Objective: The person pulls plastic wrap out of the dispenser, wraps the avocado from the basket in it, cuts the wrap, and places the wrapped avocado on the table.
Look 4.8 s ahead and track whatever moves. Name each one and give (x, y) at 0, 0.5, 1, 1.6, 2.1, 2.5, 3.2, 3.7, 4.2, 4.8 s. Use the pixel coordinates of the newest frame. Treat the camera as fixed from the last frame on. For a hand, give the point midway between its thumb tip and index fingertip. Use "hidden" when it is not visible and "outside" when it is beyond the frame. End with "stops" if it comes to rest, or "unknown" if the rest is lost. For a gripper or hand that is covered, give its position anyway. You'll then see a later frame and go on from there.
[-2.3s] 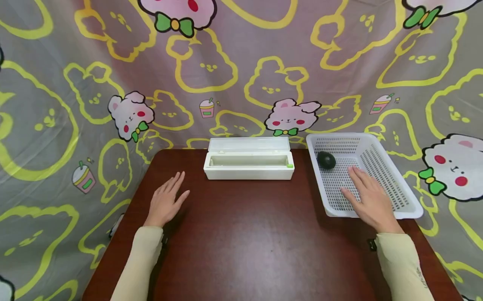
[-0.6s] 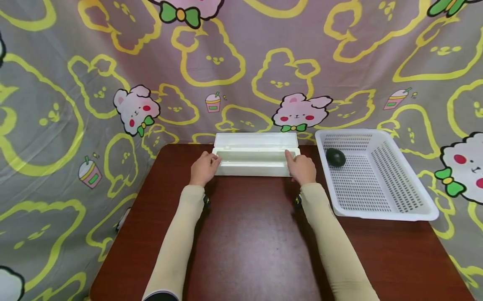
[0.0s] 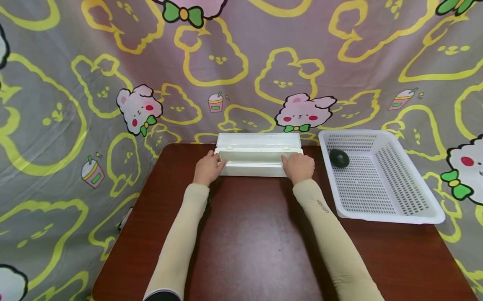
clear plastic wrap: (255, 157) (256, 157) (258, 157) (258, 157) (258, 157) (259, 157) (258, 156) (259, 156) (271, 157) (277, 157)
left hand: (222, 163) (224, 163) (224, 160) (223, 159) (222, 159) (223, 159) (227, 160) (230, 158) (271, 161) (277, 159)

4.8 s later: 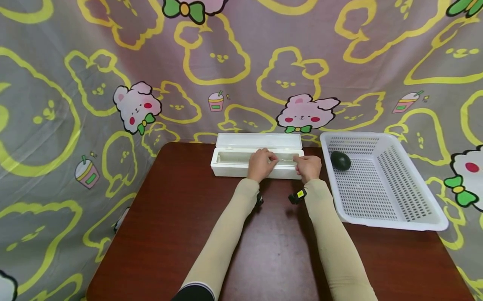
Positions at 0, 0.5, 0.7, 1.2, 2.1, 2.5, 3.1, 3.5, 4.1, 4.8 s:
right hand: (294, 159) (295, 158) (294, 157) (295, 154) (292, 159) (283, 160) (280, 164) (287, 163) (279, 161) (282, 160)

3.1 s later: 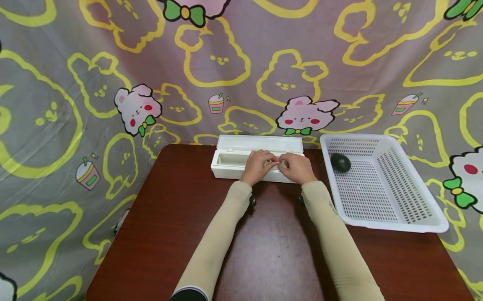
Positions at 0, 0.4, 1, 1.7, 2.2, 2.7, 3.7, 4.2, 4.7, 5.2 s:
clear plastic wrap: (276, 161) (278, 161) (279, 161) (271, 162) (265, 162) (259, 161) stops
left hand: (279, 163) (279, 162) (279, 159) (273, 158) (251, 159) (237, 153) (229, 152) (229, 148) stops
right hand: (280, 165) (287, 164) (279, 163) (282, 162) (282, 161) (282, 160) (283, 158) (285, 162) (291, 157) (293, 160)

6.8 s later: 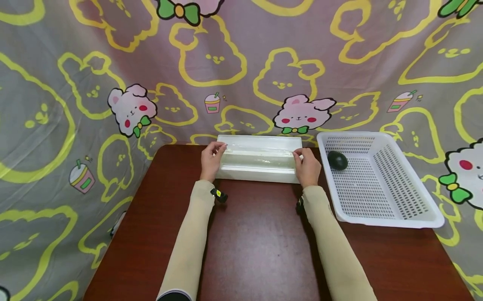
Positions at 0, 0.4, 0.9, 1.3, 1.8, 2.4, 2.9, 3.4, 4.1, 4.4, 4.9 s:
clear plastic wrap: (259, 155) (259, 154) (260, 151) (260, 148) (260, 144) (261, 148) (261, 164) (261, 181) (261, 188) stops
left hand: (224, 145) (227, 143) (226, 139) (225, 133) (223, 127) (220, 138) (218, 160) (220, 189) (223, 208) (223, 213) (223, 214)
right hand: (295, 153) (295, 151) (297, 147) (299, 140) (301, 135) (304, 146) (304, 166) (302, 189) (300, 199) stops

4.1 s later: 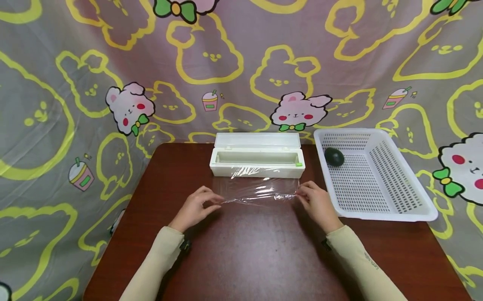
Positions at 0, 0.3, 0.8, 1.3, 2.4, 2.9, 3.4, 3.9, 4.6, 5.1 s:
clear plastic wrap: (258, 185) (257, 185) (257, 186) (257, 187) (255, 182) (255, 181) (256, 176) (255, 170) (257, 165) (257, 160)
left hand: (221, 205) (221, 209) (221, 210) (218, 198) (219, 170) (220, 169) (219, 166) (219, 159) (219, 155) (219, 147)
right hand: (297, 195) (295, 196) (294, 195) (297, 182) (291, 167) (293, 165) (296, 164) (296, 158) (296, 157) (296, 146)

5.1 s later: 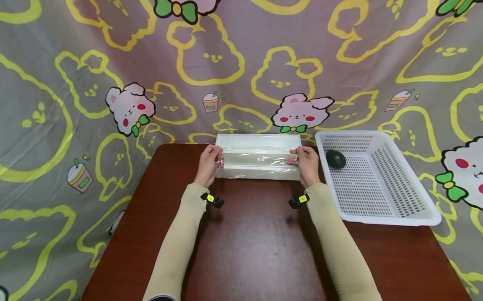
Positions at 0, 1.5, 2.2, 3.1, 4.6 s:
clear plastic wrap: (258, 161) (258, 158) (256, 200) (256, 208) (255, 207)
left hand: (219, 148) (217, 141) (215, 189) (217, 209) (213, 191)
right hand: (298, 147) (303, 140) (300, 184) (298, 207) (300, 187)

